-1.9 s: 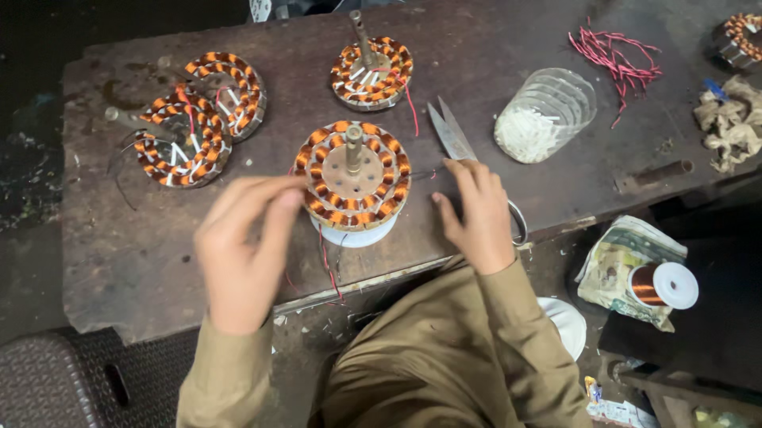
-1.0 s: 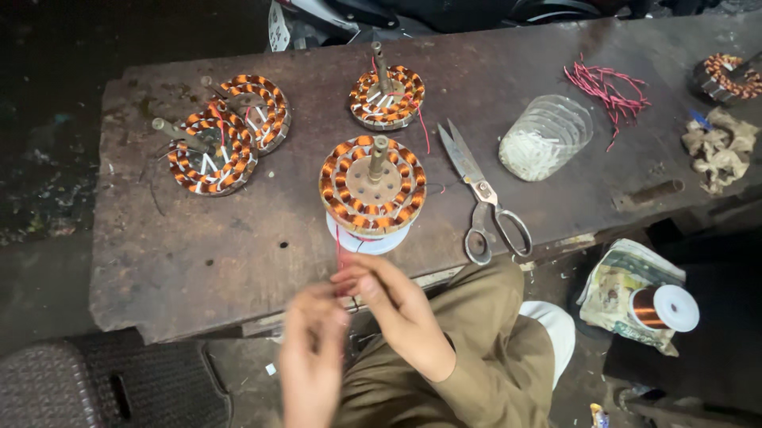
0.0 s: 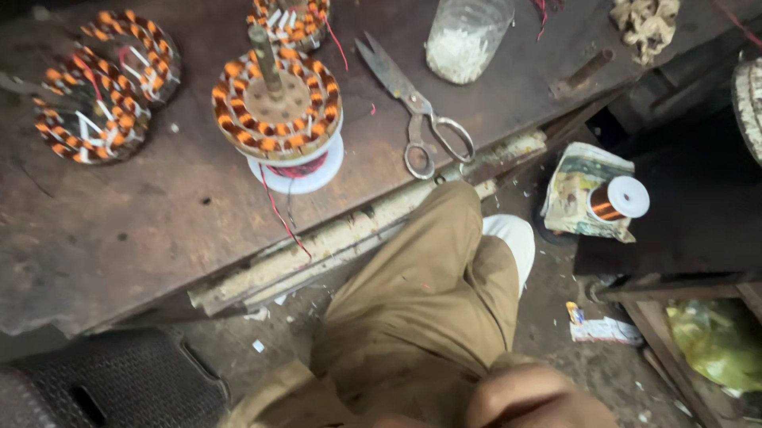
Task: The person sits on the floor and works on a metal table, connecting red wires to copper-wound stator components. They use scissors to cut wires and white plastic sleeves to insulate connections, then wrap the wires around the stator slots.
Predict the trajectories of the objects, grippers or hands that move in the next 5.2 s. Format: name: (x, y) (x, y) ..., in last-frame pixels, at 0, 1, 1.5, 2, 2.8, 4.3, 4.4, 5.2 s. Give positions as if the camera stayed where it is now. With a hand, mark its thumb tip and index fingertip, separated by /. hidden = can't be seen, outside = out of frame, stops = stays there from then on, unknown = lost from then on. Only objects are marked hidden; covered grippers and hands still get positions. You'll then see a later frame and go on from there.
red lead wire: (444, 388) (438, 306) (398, 271) (368, 261) (319, 143) (311, 142) (307, 139) (265, 142)
left hand: (449, 401)/(442, 388) (408, 366)/(415, 326) (368, 270)/(367, 276) (267, 231)/(267, 237) (248, 281)/(213, 273) (286, 196)/(272, 182) (286, 195)/(272, 178) (267, 186)/(268, 176)
right hand: outside (446, 320)/(438, 304) (415, 289)/(422, 282) (394, 282)/(393, 274) (351, 177)/(357, 171) (303, 169)/(306, 160) (300, 169)/(303, 159) (289, 156)/(276, 144)

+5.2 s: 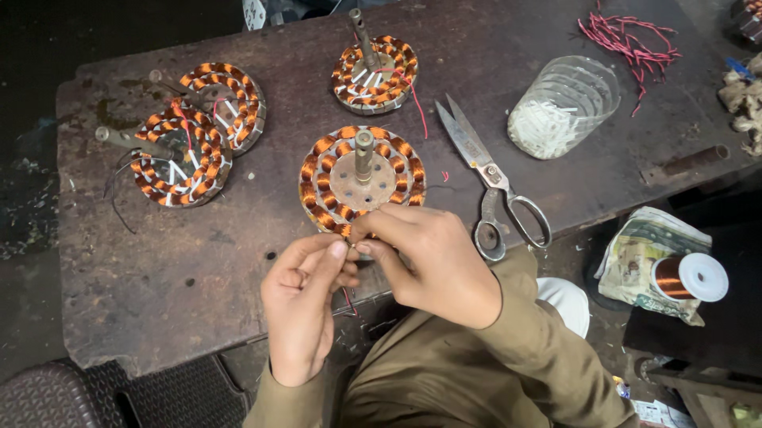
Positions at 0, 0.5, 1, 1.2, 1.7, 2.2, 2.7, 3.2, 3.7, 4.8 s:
left hand: (338, 255)/(339, 243) (334, 257)/(326, 248) (340, 256)/(332, 244) (355, 262)/(347, 253) (360, 270)/(351, 256) (340, 255)/(332, 244) (347, 249)/(338, 241) (360, 265)/(352, 255) (341, 255)/(332, 246) (297, 225)/(297, 225)

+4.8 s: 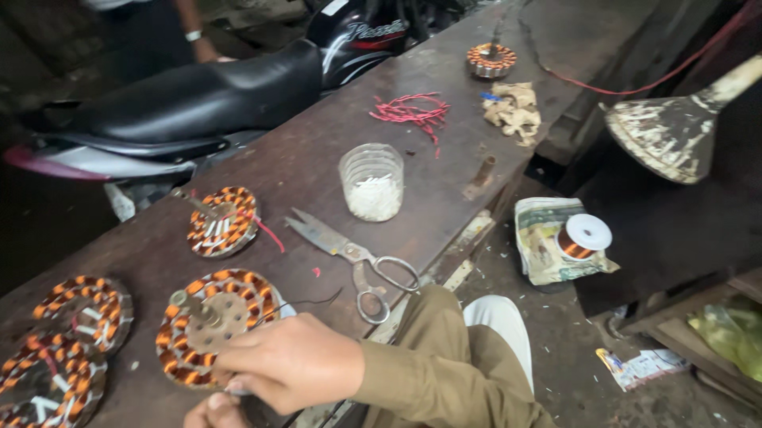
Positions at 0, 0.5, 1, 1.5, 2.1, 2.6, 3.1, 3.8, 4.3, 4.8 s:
large metal scissors: (352, 252) (355, 257) (371, 276) outside outside outside outside (350, 266) (334, 261) (334, 261)
red lead wire: hidden (261, 385) (275, 384) (257, 396) (276, 376) (279, 375) (258, 394) stops
right hand: (240, 388)/(233, 380) (376, 292)/(382, 264) (372, 340)/(390, 315) outside outside outside outside (365, 307)/(376, 284) (409, 126)/(423, 121) (429, 123)/(442, 121)

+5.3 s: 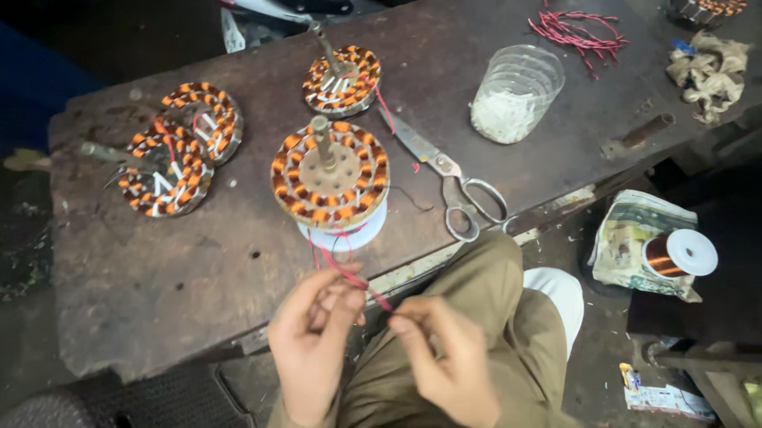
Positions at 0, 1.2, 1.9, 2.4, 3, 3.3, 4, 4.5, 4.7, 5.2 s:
red lead wire: (361, 284) (334, 357) (45, 393) hidden hidden hidden hidden hidden (405, 337) (413, 361)
black lead wire: (369, 291) (343, 356) (274, 308) (222, 271) (236, 258) stops
left hand: (351, 298)/(349, 275) (207, 346)/(219, 332) (71, 362)/(73, 362) outside outside outside outside (453, 366)/(444, 392) (393, 312)/(393, 294) (377, 288)/(375, 278)
right hand: (407, 317)/(410, 310) (380, 403)/(382, 422) (362, 424)/outside (245, 299)/(254, 284) outside outside outside outside/(458, 415) (413, 341)/(403, 345) (400, 300)/(390, 300)

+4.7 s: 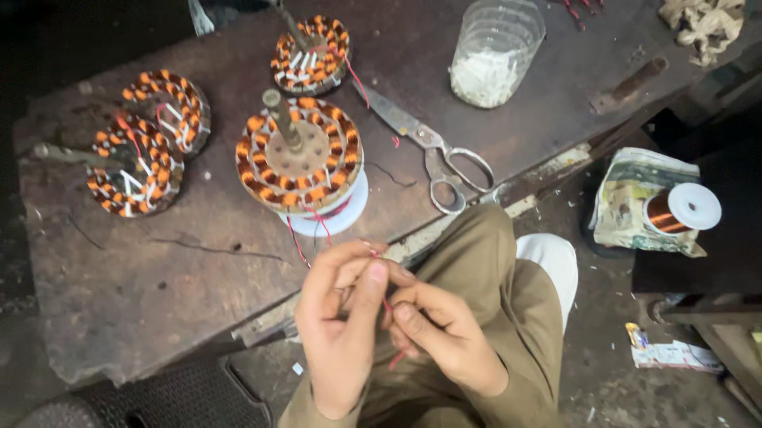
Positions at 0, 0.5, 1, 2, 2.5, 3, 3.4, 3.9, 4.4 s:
red lead wire: (388, 309) (395, 332) hidden hidden hidden hidden hidden hidden (420, 329)
left hand: (372, 284)/(371, 266) (350, 261)/(347, 251) (365, 271)/(369, 261) (434, 281)/(429, 268) (434, 282)/(426, 274) (437, 290)/(420, 283) (434, 295)/(423, 284) (420, 293)/(401, 286) (293, 199)/(290, 176)
right hand: (398, 313)/(388, 318) (380, 273)/(371, 274) (392, 280)/(397, 273) (437, 304)/(434, 286) (442, 310)/(462, 297) (445, 317)/(450, 308) (442, 322)/(437, 302) (418, 317)/(457, 304) (379, 235)/(379, 238)

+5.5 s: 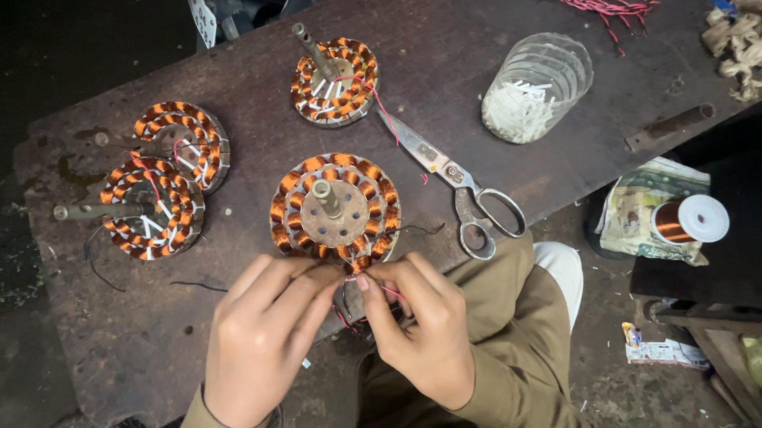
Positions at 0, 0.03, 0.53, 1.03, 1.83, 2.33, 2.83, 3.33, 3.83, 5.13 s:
red lead wire: (391, 291) (390, 291) (376, 285) (416, 342) (397, 344) (405, 340) (394, 338) (376, 322) (375, 321) (383, 320)
left hand: (331, 294)/(331, 270) (331, 295)/(332, 270) (331, 298)/(338, 271) (331, 277)/(320, 266) (335, 279)/(333, 259) (333, 285)/(327, 271) (320, 259)/(317, 247) (327, 257)/(321, 243) (330, 247)/(327, 231) (342, 277)/(337, 260)
right hand: (366, 283)/(370, 276) (366, 284)/(369, 276) (362, 285)/(364, 272) (345, 274)/(338, 261) (354, 259)/(351, 248) (354, 264)/(350, 253) (354, 266)/(349, 253) (352, 262)/(350, 254) (351, 264)/(347, 252) (357, 259)/(355, 248)

